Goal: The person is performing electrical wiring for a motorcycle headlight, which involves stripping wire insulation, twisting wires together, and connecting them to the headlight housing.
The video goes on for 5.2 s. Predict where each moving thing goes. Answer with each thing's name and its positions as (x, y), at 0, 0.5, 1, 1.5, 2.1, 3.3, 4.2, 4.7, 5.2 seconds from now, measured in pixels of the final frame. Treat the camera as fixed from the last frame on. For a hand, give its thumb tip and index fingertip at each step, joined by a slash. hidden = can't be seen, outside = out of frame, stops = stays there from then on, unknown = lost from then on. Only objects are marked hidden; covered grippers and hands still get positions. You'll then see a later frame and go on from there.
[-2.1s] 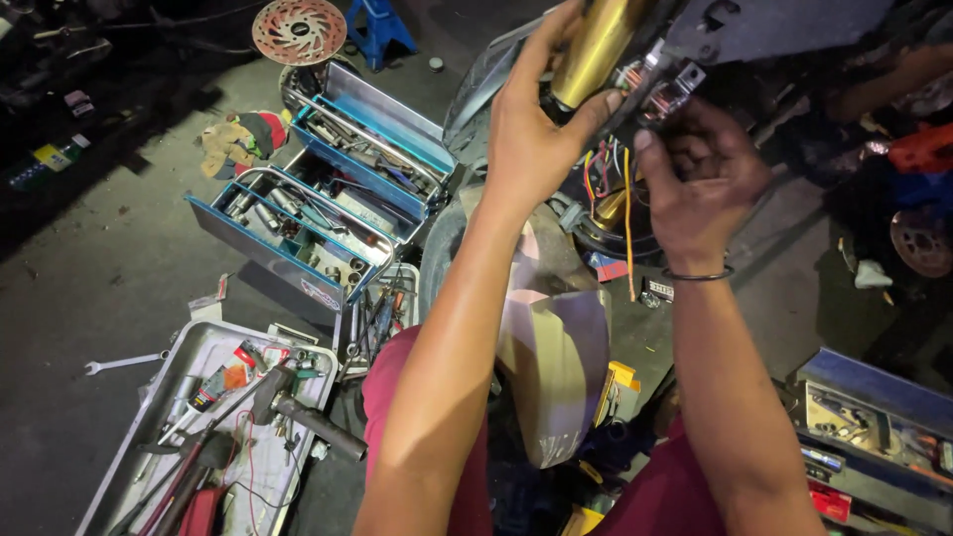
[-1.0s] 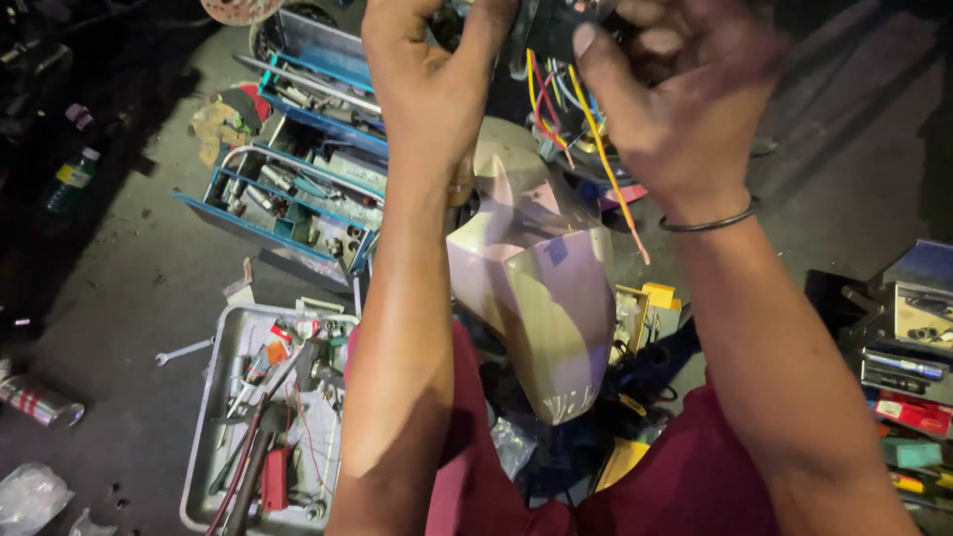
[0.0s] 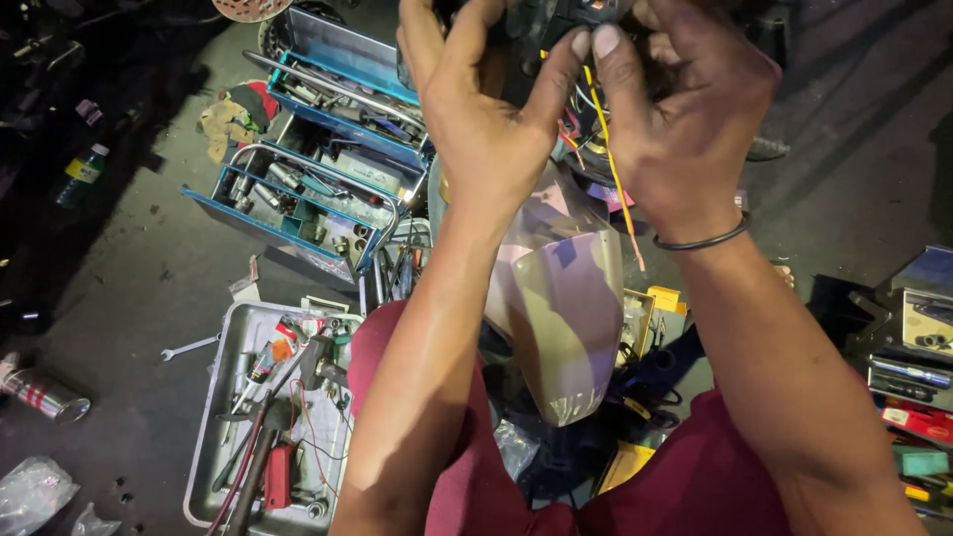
clear relay with copper coils and colored wires: (587, 10) (584, 10) (569, 12) (567, 15) (594, 4) (616, 4) (590, 14) hidden hidden
left hand: (580, 47)/outside (576, 42)/outside (568, 55)/outside (565, 46)/outside (583, 49)/outside (599, 70)/outside (601, 52)/outside (596, 33)/outside (604, 44)/outside
right hand: (606, 38)/outside (612, 34)/(616, 4) (596, 28)/(624, 15) (599, 19)/(633, 35) (611, 30)/(645, 7) (617, 31)/outside (630, 11)/(680, 11) (624, 7)/(680, 1) (644, 12)/outside

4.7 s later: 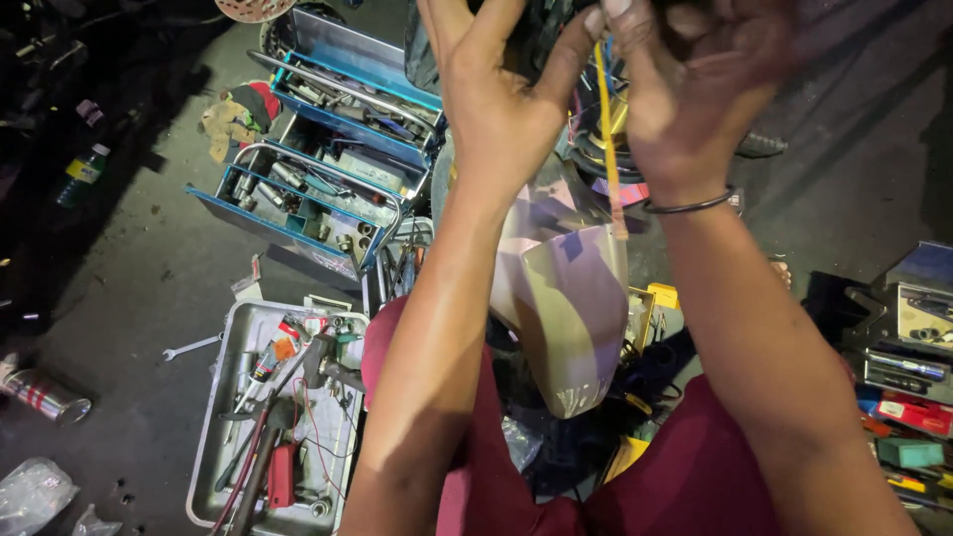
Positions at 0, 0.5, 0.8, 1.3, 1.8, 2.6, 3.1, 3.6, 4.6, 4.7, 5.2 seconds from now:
black electronic module with cable harness: hidden hidden hidden hidden hidden hidden hidden (619, 341) (739, 136) (719, 108) outside
left hand: (597, 29)/outside (605, 39)/outside (609, 23)/outside outside (596, 6)/outside (576, 7)/outside (551, 47)/(501, 8) unknown
right hand: (625, 3)/outside (643, 8)/outside (701, 18)/(695, 0) (681, 47)/(668, 35) (561, 107)/(599, 48) (526, 112)/(529, 124) unknown

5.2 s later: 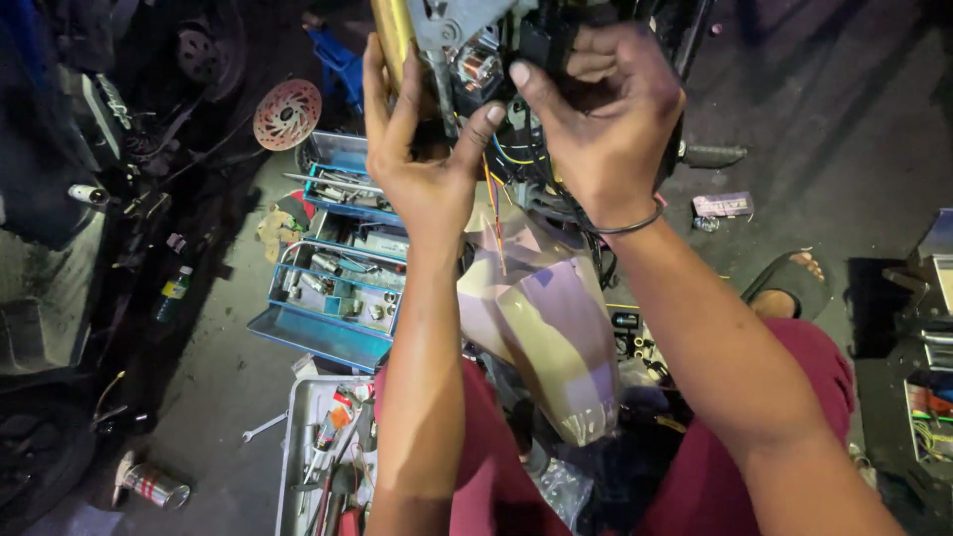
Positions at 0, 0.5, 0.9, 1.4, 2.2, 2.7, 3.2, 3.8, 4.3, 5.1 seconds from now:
clear relay with copper coils and colored wires: (478, 70) (467, 72) (455, 65) (430, 71) (438, 71) (459, 62) (462, 67) (470, 69) stops
black electronic module with cable harness: (545, 43) (574, 55) (656, 2) hidden hidden hidden (702, 5) (688, 39) (635, 222) (715, 101)
left hand: (503, 110)/(415, 49) (491, 109)/(412, 48) (476, 111)/(407, 50) (459, 118)/(390, 66) (463, 121)/(397, 66) (483, 109)/(414, 46) (490, 113)/(412, 54) stops
right hand: (526, 71)/(569, 51) (562, 88)/(598, 61) (649, 31)/outside outside outside outside/(670, 7) (687, 36)/outside (692, 102)/(714, 32) (658, 203)/(661, 187) (704, 131)/(700, 106)

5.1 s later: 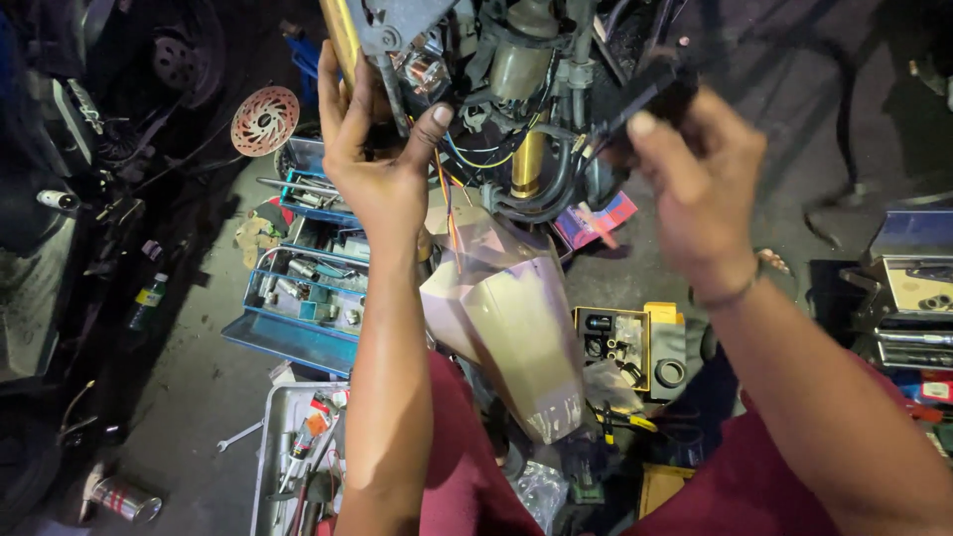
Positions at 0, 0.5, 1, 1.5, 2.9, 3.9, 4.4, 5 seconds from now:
black electronic module with cable harness: (652, 100) (582, 33) (594, 26) (590, 22) hidden hidden hidden hidden
right hand: (643, 129)/(639, 105) (580, 62)/(592, 8) (588, 48)/(621, 21) (575, 31)/(609, 17) (579, 61)/(580, 17) (585, 46)/(580, 37) (585, 38)/(588, 36) (589, 20)/(604, 50)

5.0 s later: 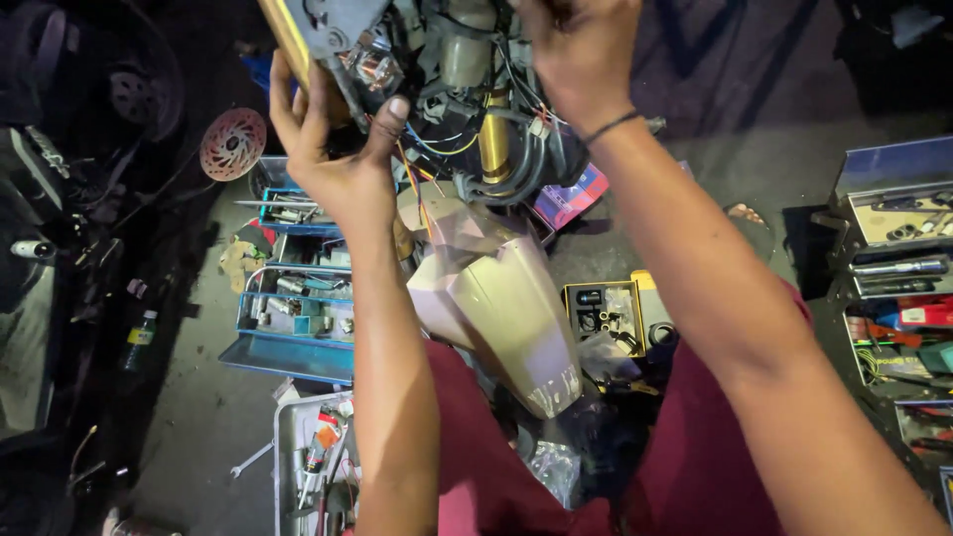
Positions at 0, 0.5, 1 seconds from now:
left hand: (406, 103)/(323, 58) (408, 107)/(325, 61) (419, 102)/(349, 76)
right hand: outside/(543, 24) (523, 79)/(539, 74) (522, 76)/(528, 85)

